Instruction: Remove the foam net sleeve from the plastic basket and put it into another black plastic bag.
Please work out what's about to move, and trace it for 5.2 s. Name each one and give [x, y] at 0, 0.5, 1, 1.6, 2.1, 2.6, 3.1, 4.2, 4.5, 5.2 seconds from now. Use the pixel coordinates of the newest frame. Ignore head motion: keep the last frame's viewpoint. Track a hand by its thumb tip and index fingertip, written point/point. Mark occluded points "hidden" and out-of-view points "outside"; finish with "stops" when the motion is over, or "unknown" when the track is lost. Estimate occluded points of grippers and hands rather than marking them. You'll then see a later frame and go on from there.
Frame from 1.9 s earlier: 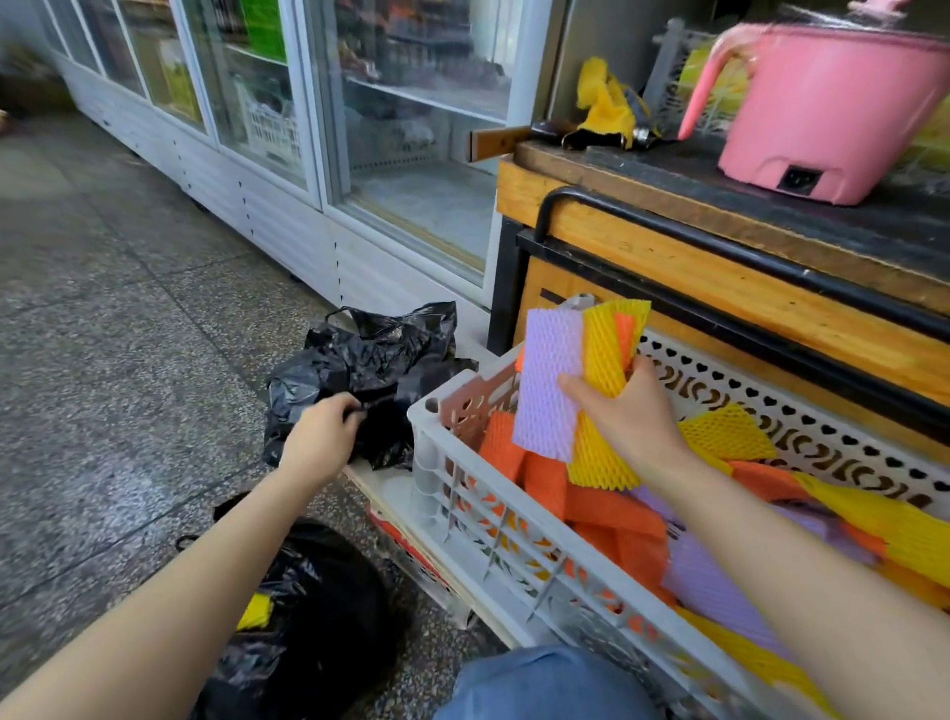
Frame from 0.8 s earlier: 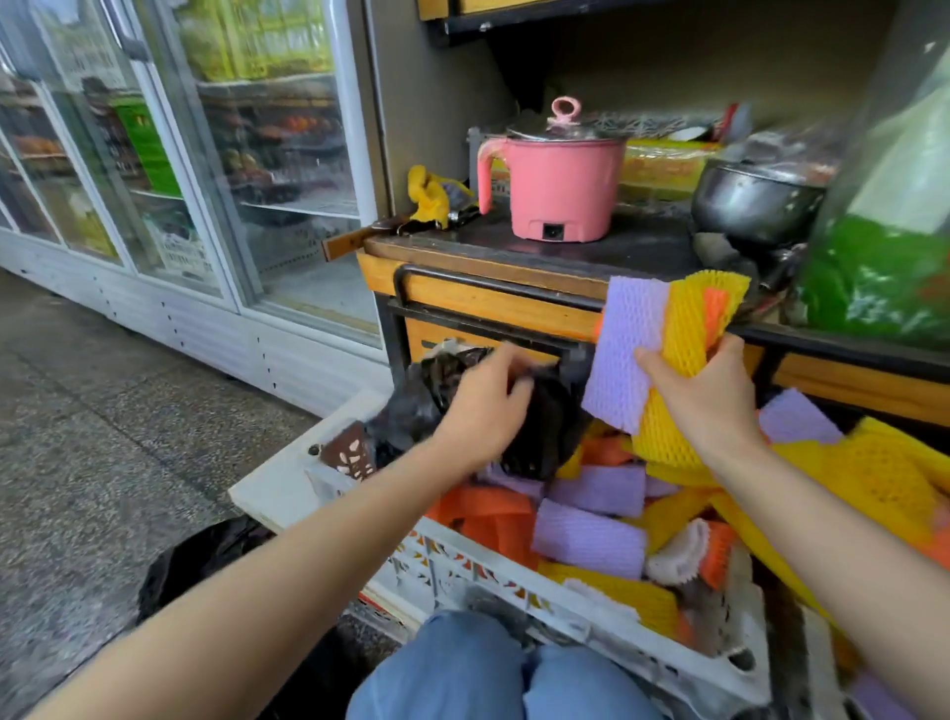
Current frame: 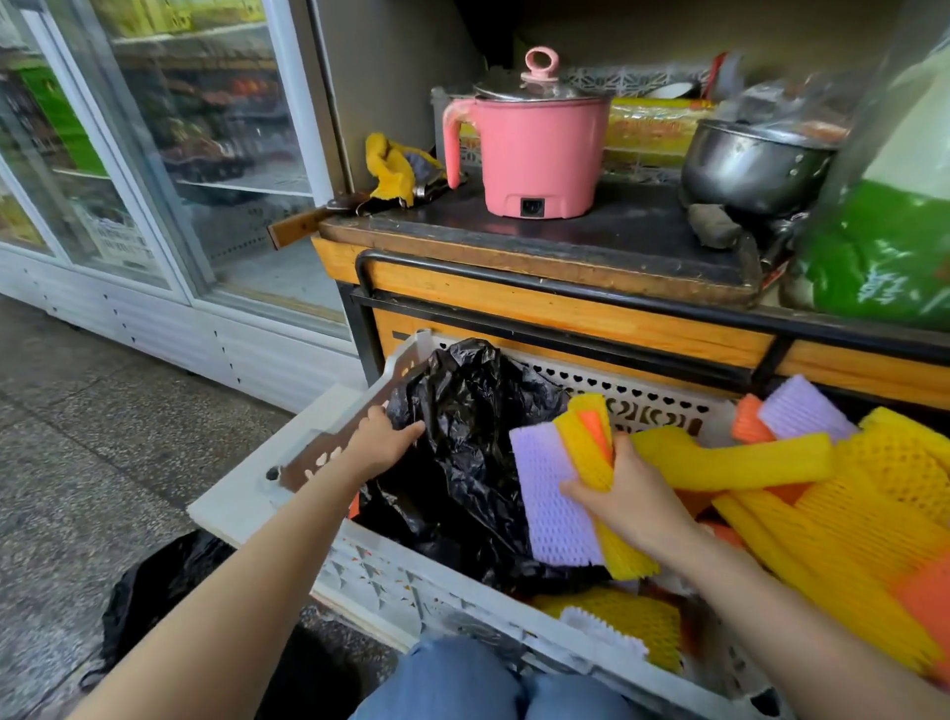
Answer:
black plastic bag: [463, 460] [499, 433] [482, 423] [522, 446] [522, 430] [463, 419] [409, 440] [404, 534] [433, 521] [459, 549]
bunch of purple, yellow and orange foam sleeves: [576, 485] [610, 467] [613, 418] [669, 432] [694, 421] [617, 457] [552, 260] [562, 447] [596, 479] [654, 308]
left hand: [426, 424]/[387, 413] [462, 347]/[459, 340] [399, 370]/[402, 327] [531, 401]/[585, 395] [571, 349]/[558, 356] [448, 159]/[452, 194] [331, 252]/[328, 283] [400, 388]/[396, 376] [443, 494]/[406, 474] [608, 699]/[654, 675]
right hand: [557, 477]/[593, 447] [597, 453]/[639, 436] [599, 404]/[634, 394] [656, 417]/[695, 411] [685, 405]/[724, 401] [626, 495]/[640, 416] [528, 261]/[593, 227] [546, 442]/[580, 424] [584, 470]/[637, 426] [637, 315]/[673, 264]

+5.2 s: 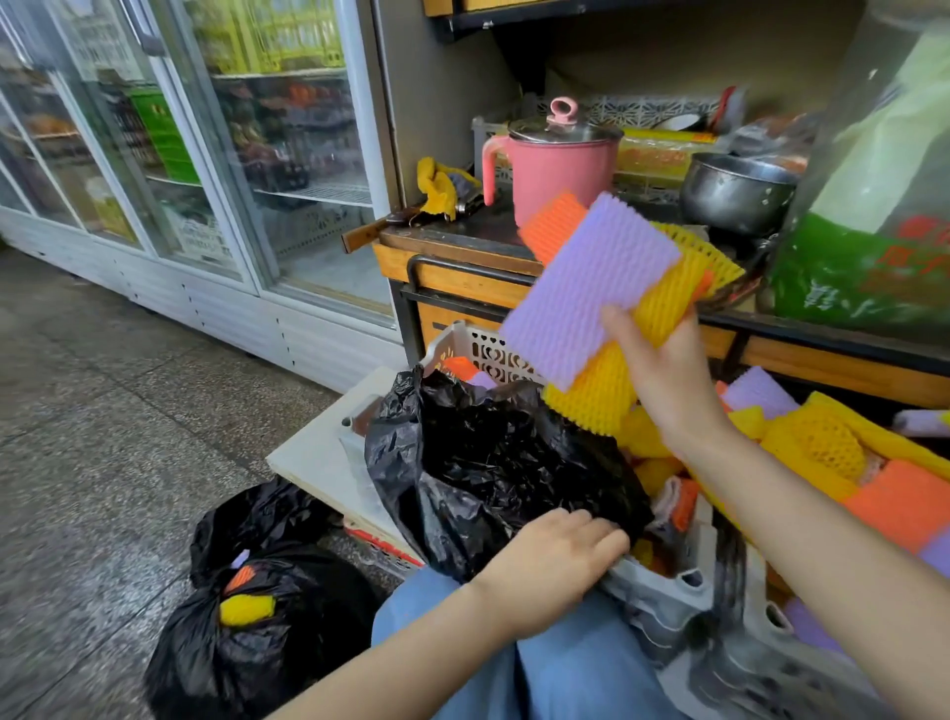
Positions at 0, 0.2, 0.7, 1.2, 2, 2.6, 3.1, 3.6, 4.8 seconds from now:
black plastic bag: [482, 468] [488, 476] [502, 485] [505, 507] [497, 495] [500, 499] [466, 489] [463, 467] [296, 242]
bunch of purple, yellow and orange foam sleeves: [616, 304] [515, 305] [571, 415] [571, 448] [486, 418] [490, 404] [478, 421] [460, 410] [309, 273]
left hand: [579, 566]/[611, 552] [600, 585]/[618, 551] [432, 419]/[423, 407] [494, 444]/[474, 439] [355, 374]/[365, 390] [371, 380]/[377, 380] [318, 347]/[343, 337] [346, 353]/[371, 347] [149, 175]/[151, 144]
right hand: [602, 308]/[632, 276] [510, 312]/[514, 287] [553, 405]/[589, 389] [556, 440]/[566, 416] [504, 455]/[508, 437] [496, 419]/[500, 372] [486, 438]/[477, 413] [473, 413]/[497, 373] [321, 116]/[332, 108]

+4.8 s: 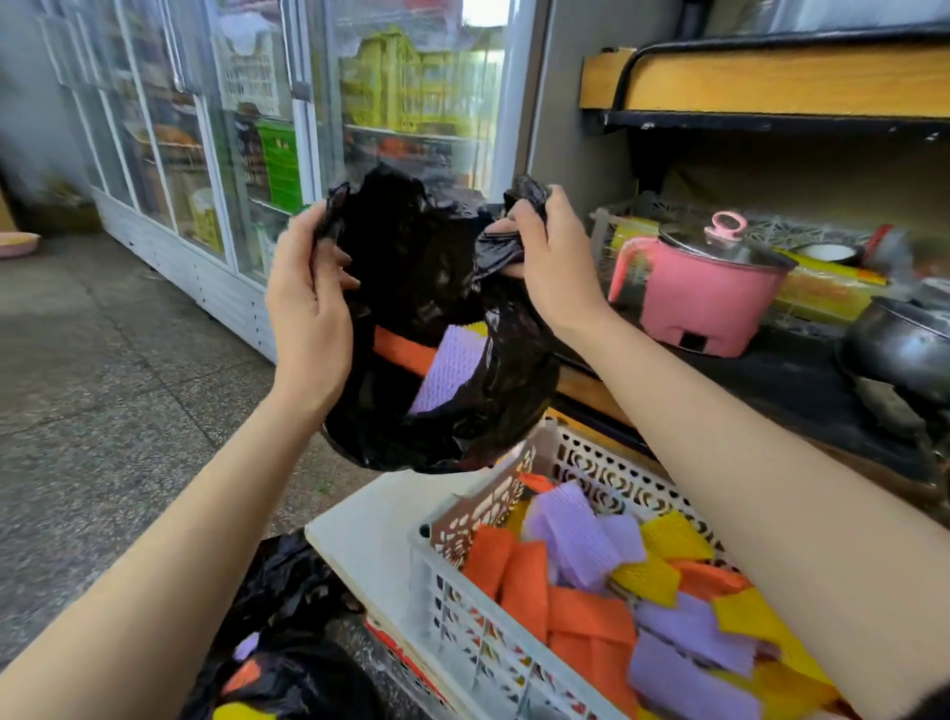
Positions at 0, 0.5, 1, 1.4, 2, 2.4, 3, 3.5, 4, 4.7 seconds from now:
black plastic bag: [438, 327] [399, 439] [415, 444] [412, 457] [369, 475] stops
bunch of purple, yellow and orange foam sleeves: [442, 364] [411, 472] [429, 471] [423, 482] [402, 495] stops
stack of orange, purple and yellow foam sleeves: hidden [523, 583] [523, 583] [523, 583] [522, 589] [524, 558] [598, 525] [584, 550] [579, 567] [627, 579]
left hand: [317, 238]/[327, 204] [326, 426]/[336, 417] [380, 425]/[388, 420] [396, 448]/[374, 424] [556, 582]/[524, 526] [528, 529]/[530, 516] [578, 510]/[592, 522] [589, 539]/[583, 542] [575, 545]/[577, 548] [619, 540]/[621, 555]
right hand: [514, 202]/[517, 193] [498, 421]/[507, 434] [495, 387]/[503, 394] [527, 422]/[534, 399] [565, 556]/[585, 534] [611, 527]/[614, 519] [617, 537]/[607, 528] [623, 539]/[620, 536] [619, 690]/[611, 647] [691, 584]/[697, 563]

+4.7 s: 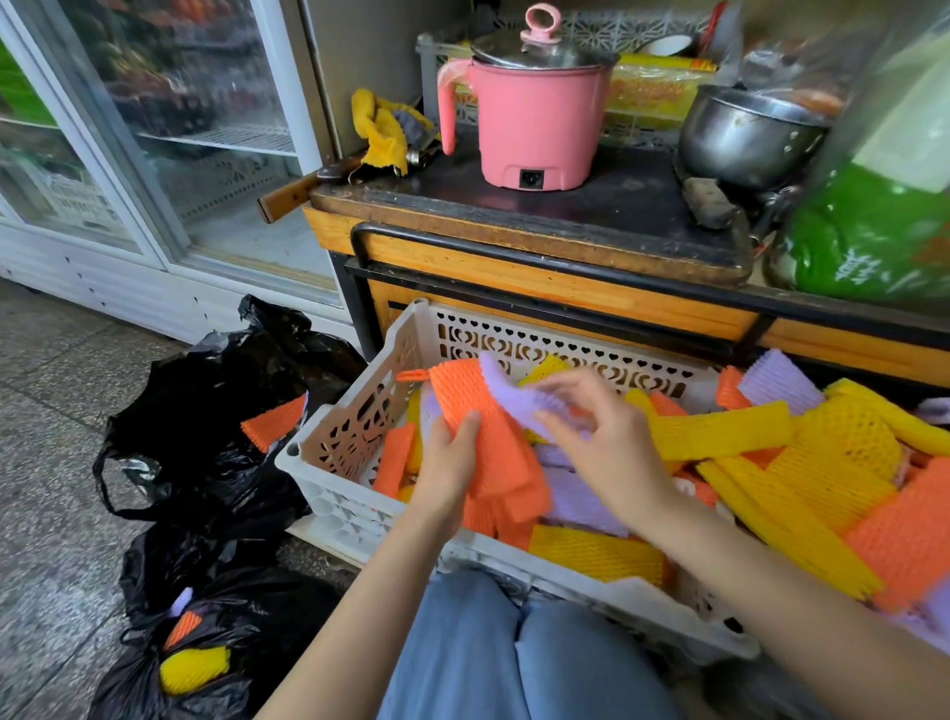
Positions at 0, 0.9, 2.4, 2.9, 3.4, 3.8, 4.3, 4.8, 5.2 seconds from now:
black plastic bag: [223, 419] [223, 419] [223, 419] [194, 442] [256, 416] [257, 401] [247, 407] [226, 410] [226, 410]
stack of orange, purple and yellow foam sleeves: [487, 434] [545, 428] [466, 379] [173, 345] [274, 375] [272, 424] stops
orange foam net sleeve: hidden hidden hidden [238, 467] [245, 484] [268, 488] [285, 390] stops
bunch of purple, orange and yellow foam sleeves: hidden hidden hidden hidden hidden hidden hidden [459, 435] [480, 433]
long yellow foam net sleeve: [720, 432] [666, 371] [487, 361] [161, 305] [263, 358] [215, 385] hidden hidden hidden
left hand: [475, 401]/[486, 413] [555, 421]/[530, 411] [439, 387]/[441, 349] [114, 432]/[85, 417] [123, 440]/[137, 435] [126, 438]/[143, 432] [147, 433]/[163, 429] [332, 399]/[334, 385] [464, 443]/[463, 406]
right hand: [529, 422]/[528, 402] [681, 363]/[676, 358] [431, 452]/[489, 364] [170, 390]/[202, 331] [288, 396]/[296, 355] [214, 440]/[215, 429] [258, 391]/[261, 384] [448, 455]/[466, 410] [476, 461]/[473, 417]

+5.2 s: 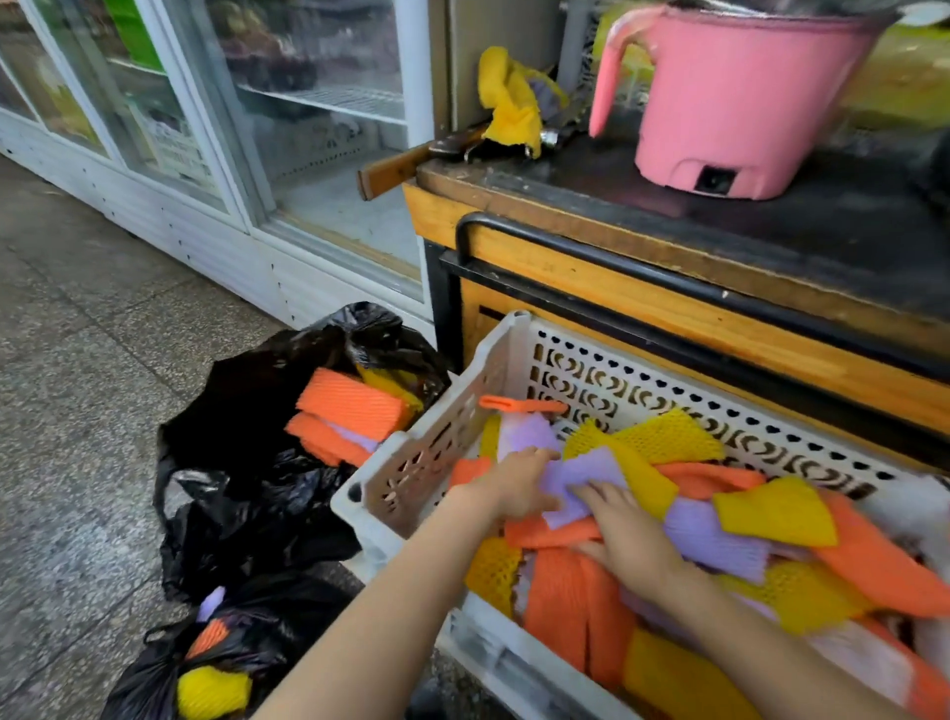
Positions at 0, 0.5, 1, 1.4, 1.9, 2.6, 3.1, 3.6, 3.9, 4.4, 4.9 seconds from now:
bunch of purple, orange and yellow foam sleeves: [576, 493] [606, 447] [623, 463] [615, 475] [601, 468] [565, 455] [627, 483] [690, 501] [853, 581] outside outside
left hand: [558, 506]/[557, 452] [587, 401]/[598, 426] [595, 444]/[605, 451] [628, 483]/[609, 455] [613, 468]/[597, 452] [579, 456]/[555, 439] [657, 490]/[633, 467] [707, 507]/[715, 487] [864, 573]/[858, 563] outside [737, 572]/[747, 603]
right hand: [566, 527]/[567, 468] [630, 457]/[616, 431] [678, 468]/[684, 455] [663, 536]/[659, 506] [713, 556]/[708, 527] [688, 562]/[697, 550] [627, 469]/[623, 444] [715, 507]/[721, 464] [852, 595]/[818, 528] outside outside

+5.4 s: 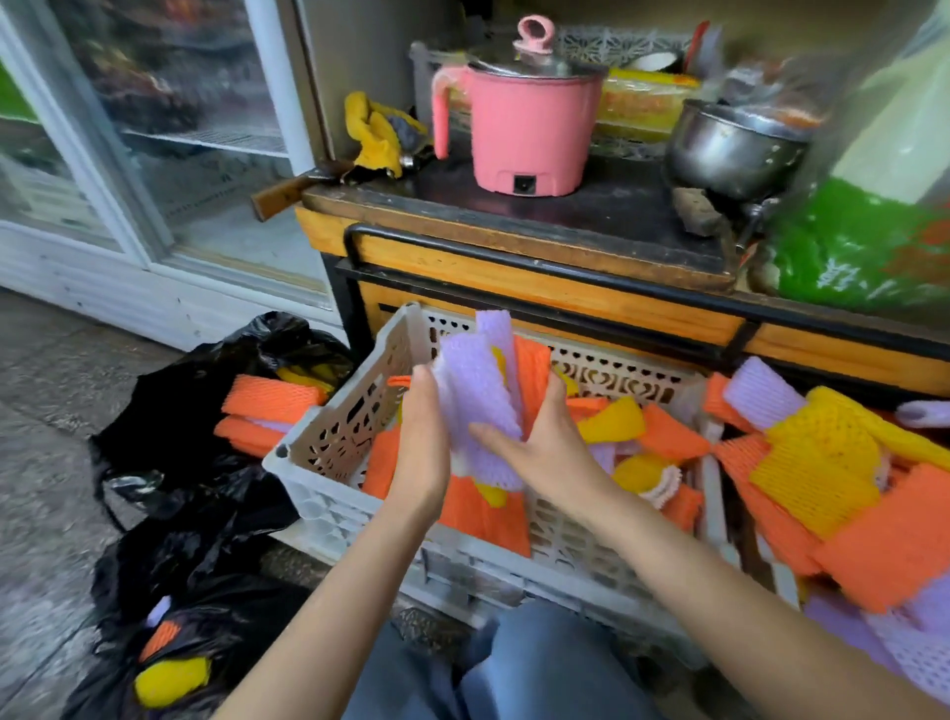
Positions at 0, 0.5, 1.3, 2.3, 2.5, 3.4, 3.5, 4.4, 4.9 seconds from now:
black plastic bag: [208, 430] [208, 430] [240, 448] [240, 439] [250, 438] [258, 379] [267, 391] [217, 401] [217, 401]
bunch of purple, orange and yellow foam sleeves: [487, 401] [242, 352] [211, 432] [230, 446] [239, 444] [236, 401] [244, 399] [223, 406] [223, 406]
white foam net sleeve: [445, 408] [158, 352] [154, 465] hidden hidden hidden hidden [185, 417] [185, 417]
left hand: [419, 362]/[448, 348] [180, 360]/[199, 322] [121, 471]/[127, 491] [146, 449]/[149, 444] [152, 446]/[156, 440] [171, 375]/[174, 377] [173, 367]/[173, 364] [394, 355]/[400, 338] [408, 380]/[418, 369]
right hand: [457, 436]/[534, 361] [199, 407]/[264, 329] [222, 453]/[209, 371] [241, 405]/[220, 373] [264, 424]/[238, 382] [274, 222]/[283, 234] [287, 249]/[302, 253] [483, 402]/[489, 371] [514, 407]/[516, 406]

